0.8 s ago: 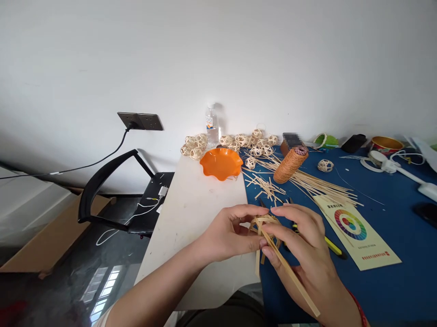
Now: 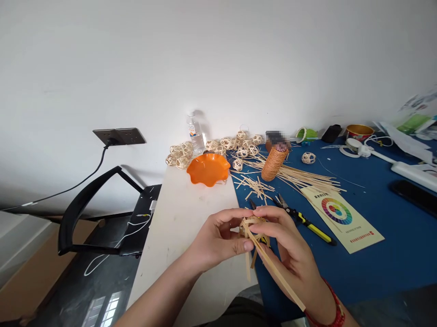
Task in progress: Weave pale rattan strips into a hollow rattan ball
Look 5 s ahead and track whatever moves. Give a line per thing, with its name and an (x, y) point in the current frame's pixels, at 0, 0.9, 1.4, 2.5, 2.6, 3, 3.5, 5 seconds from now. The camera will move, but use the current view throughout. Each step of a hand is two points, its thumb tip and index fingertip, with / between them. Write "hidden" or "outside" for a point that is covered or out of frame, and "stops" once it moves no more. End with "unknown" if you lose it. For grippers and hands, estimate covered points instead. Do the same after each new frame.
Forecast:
left hand: (255, 250)/(255, 216) (258, 255)/(258, 218) (259, 257)/(250, 230) (259, 255)/(251, 228) (259, 255)/(251, 228) (259, 254)/(251, 228) (254, 240)/(248, 224) (236, 243)/(242, 208)
right hand: (262, 245)/(253, 235) (265, 247)/(253, 236) (265, 245)/(254, 238) (266, 246)/(256, 242) (266, 245)/(254, 244) (265, 242)/(254, 246) (261, 242)/(250, 240) (263, 237)/(264, 220)

